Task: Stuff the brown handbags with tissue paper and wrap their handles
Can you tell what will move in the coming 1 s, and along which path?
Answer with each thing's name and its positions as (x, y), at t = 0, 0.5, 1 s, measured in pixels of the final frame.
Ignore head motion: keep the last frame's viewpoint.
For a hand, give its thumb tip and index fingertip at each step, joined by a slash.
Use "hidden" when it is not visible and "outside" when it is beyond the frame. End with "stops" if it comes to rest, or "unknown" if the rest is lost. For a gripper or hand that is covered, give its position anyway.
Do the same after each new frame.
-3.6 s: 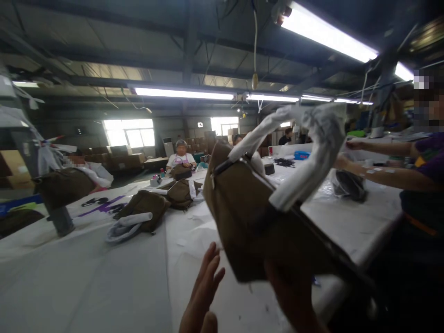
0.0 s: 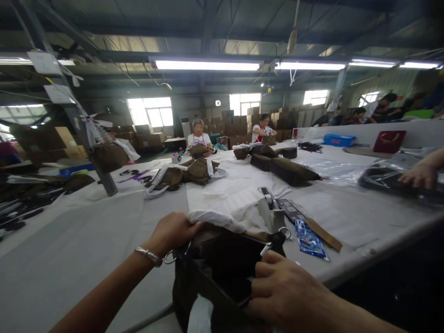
left hand: (202, 225)/(196, 230) (222, 265)/(220, 282) (237, 278)/(237, 276)

